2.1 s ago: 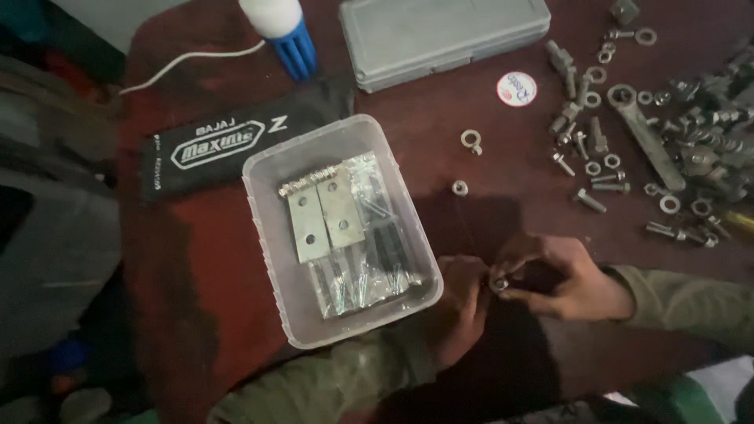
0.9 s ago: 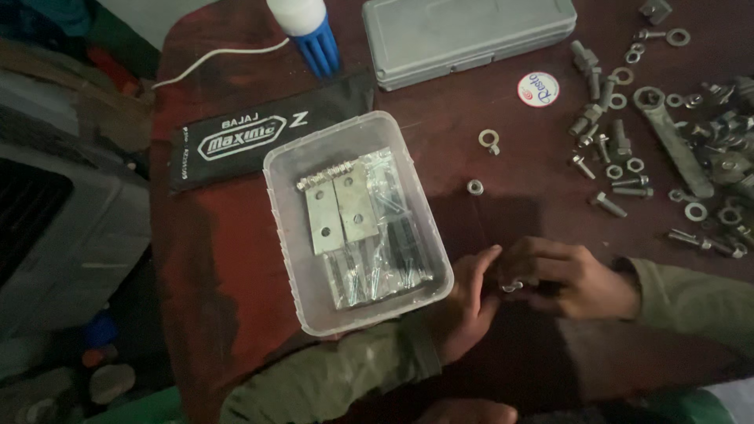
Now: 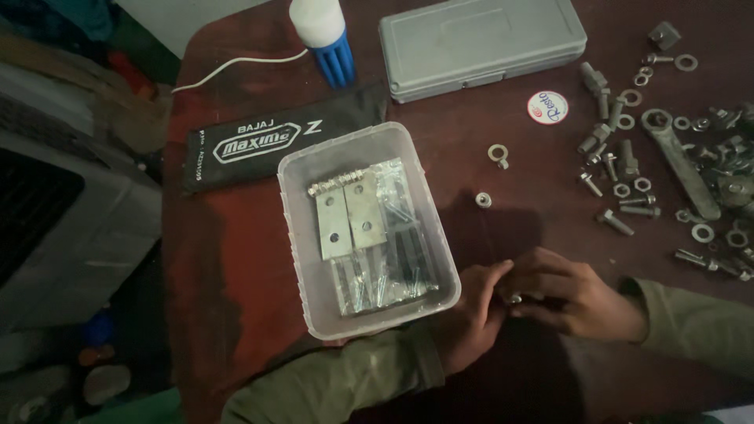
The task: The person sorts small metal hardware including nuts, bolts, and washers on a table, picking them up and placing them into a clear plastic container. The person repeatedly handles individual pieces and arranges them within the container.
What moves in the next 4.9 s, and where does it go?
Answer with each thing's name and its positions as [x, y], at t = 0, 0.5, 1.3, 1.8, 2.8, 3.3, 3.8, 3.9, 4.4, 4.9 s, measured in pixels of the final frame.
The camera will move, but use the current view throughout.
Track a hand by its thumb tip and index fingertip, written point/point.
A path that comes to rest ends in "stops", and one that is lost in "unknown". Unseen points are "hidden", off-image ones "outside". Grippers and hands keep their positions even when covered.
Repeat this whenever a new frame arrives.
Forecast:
left hand: [501, 304]/[507, 260] [507, 305]/[507, 261] [525, 318]/[529, 271] [527, 316]/[528, 265] [519, 304]/[522, 268] [513, 298]/[507, 275] [512, 294]/[508, 277] [509, 290]/[503, 279] [513, 299]/[514, 295] [513, 304]/[518, 295]
right hand: [517, 318]/[507, 293] [516, 319]/[506, 296] [520, 319]/[517, 295] [524, 320]/[519, 293] [491, 214]/[476, 196] [530, 284]/[513, 257] [530, 313]/[510, 299] [525, 306]/[507, 289] [529, 313]/[520, 298] [535, 316]/[523, 298]

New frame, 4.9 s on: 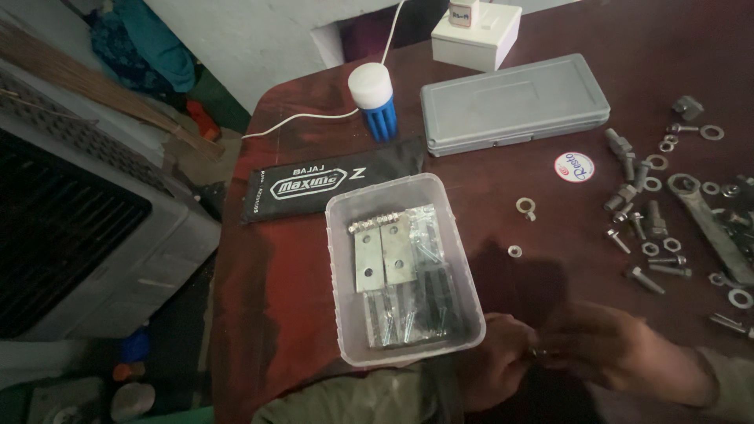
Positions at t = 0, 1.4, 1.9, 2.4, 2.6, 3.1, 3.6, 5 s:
long bolt stacked with nuts: [536, 352] [533, 363] [532, 367] [544, 347] [543, 345] [528, 349] [528, 348] [553, 391]
small steel hex nut: [515, 251] [515, 251] [515, 251] [515, 251] [515, 251] [521, 263] [535, 334] hidden
left hand: [536, 358]/[540, 348] [550, 383]/[539, 313] [552, 377]/[547, 314] [539, 358]/[542, 329] [541, 357]/[533, 339] [537, 355]/[529, 346] [541, 361]/[530, 343] [571, 406]/[567, 358]
right hand: [557, 372]/[546, 352] [561, 386]/[548, 365] [543, 386]/[535, 356] [550, 379]/[540, 353] [556, 360]/[550, 341] [549, 293]/[515, 267] [556, 353]/[542, 338] [569, 420]/[563, 391]

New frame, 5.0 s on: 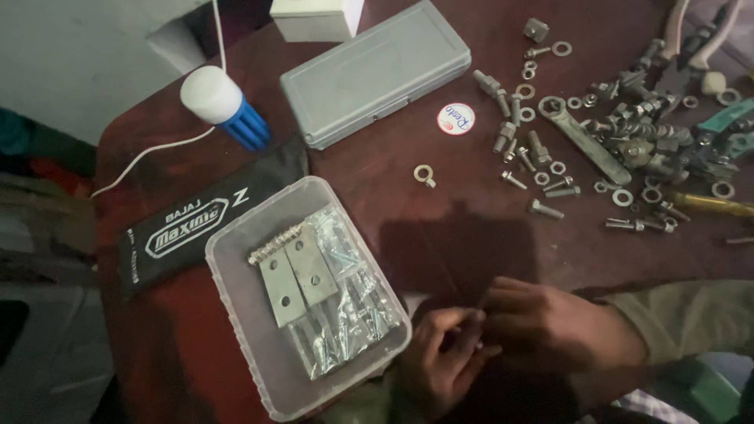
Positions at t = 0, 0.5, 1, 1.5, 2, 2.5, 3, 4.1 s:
long bolt stacked with nuts: [478, 344] [505, 347] [512, 358] [489, 338] [488, 336] [470, 322] [496, 287] [518, 262]
small steel hex nut: [689, 102] [689, 102] [689, 102] [689, 102] [689, 102] [689, 102] [687, 85] hidden
left hand: [499, 348]/[484, 307] [524, 385]/[529, 354] [517, 369]/[534, 341] [492, 346]/[499, 331] [485, 334]/[494, 330] [480, 323]/[486, 312] [494, 283]/[508, 271] [504, 273]/[518, 248]
right hand: [495, 368]/[483, 344] [514, 376]/[512, 344] [538, 367]/[517, 348] [531, 359]/[533, 318] [548, 352]/[529, 332] [634, 244]/[621, 224] [702, 93]/[707, 78] [533, 273]/[518, 246]

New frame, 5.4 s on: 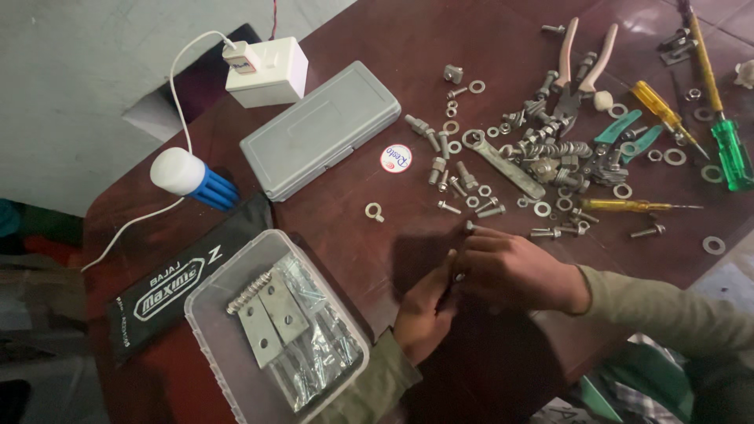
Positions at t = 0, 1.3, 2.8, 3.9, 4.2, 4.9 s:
long bolt stacked with nuts: [457, 278] [454, 278] [448, 258] [442, 282] [435, 298] [440, 283]
small steel hex nut: [451, 112] [451, 112] [451, 112] [441, 226] [442, 293] hidden
left hand: [455, 291]/[452, 245] [462, 292]/[428, 238] [449, 275]/[447, 255] [443, 282]/[444, 270] [439, 289]/[442, 274] [445, 292]/[426, 253]
right hand: [463, 289]/[453, 272] [467, 294]/[454, 253] [471, 269]/[454, 247] [449, 234]/[439, 226] [458, 307]/[442, 297] [450, 294]/[435, 281]

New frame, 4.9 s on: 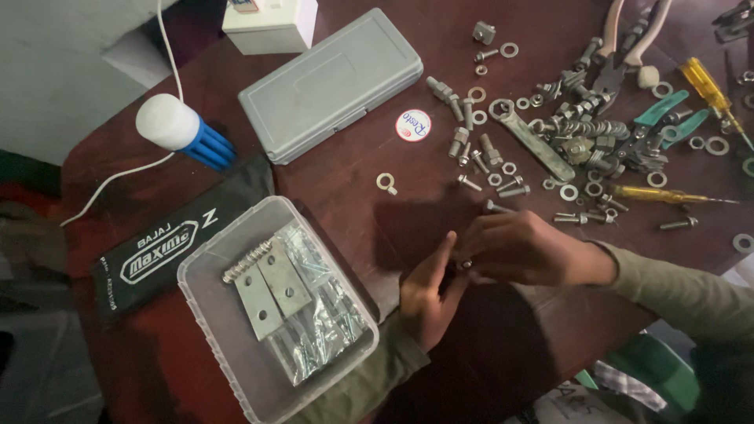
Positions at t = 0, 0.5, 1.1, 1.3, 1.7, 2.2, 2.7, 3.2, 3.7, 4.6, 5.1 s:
small steel hex nut: [481, 71] [481, 71] [481, 71] [481, 71] [480, 64] [487, 147] [462, 248] hidden hidden hidden hidden
left hand: [467, 274]/[451, 233] [473, 269]/[466, 233] [471, 262]/[474, 242] [472, 262]/[476, 243] [473, 261]/[476, 244] [469, 261]/[476, 245] [465, 272]/[471, 258] [462, 273]/[453, 227] [473, 272]/[477, 242] [476, 281]/[464, 259] [473, 288]/[465, 257]
right hand: [477, 278]/[461, 264] [476, 274]/[462, 257] [491, 198]/[489, 192] [501, 105]/[510, 96] [477, 72]/[475, 61] [500, 154]/[485, 143] [476, 270]/[465, 251] [483, 272]/[472, 254] [514, 230]/[509, 204] [502, 256]/[473, 248] [509, 299]/[463, 271]

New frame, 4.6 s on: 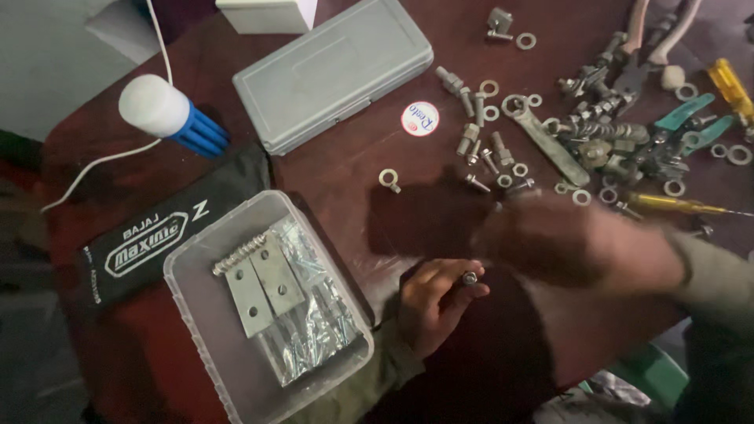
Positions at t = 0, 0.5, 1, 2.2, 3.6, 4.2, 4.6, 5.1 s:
long bolt stacked with nuts: [469, 279] [469, 284] [463, 283] [295, 279] [249, 240] [221, 271] stops
clear plastic container: [269, 310] [269, 310] [269, 310] [269, 310] [269, 310] [261, 313] [269, 307] [283, 284]
left hand: [482, 288]/[472, 265] [479, 295]/[472, 262] [475, 289]/[471, 277] [276, 312]/[259, 298] [225, 244]/[225, 245] [188, 271]/[168, 272] [174, 284]/[185, 266] [184, 286]/[195, 250]
right hand: [518, 271]/[486, 259] [519, 312]/[471, 280] [496, 302]/[465, 285] [334, 252]/[330, 243] [259, 260]/[249, 217] [253, 261]/[230, 239] [257, 254]/[239, 244] [417, 290]/[383, 266]

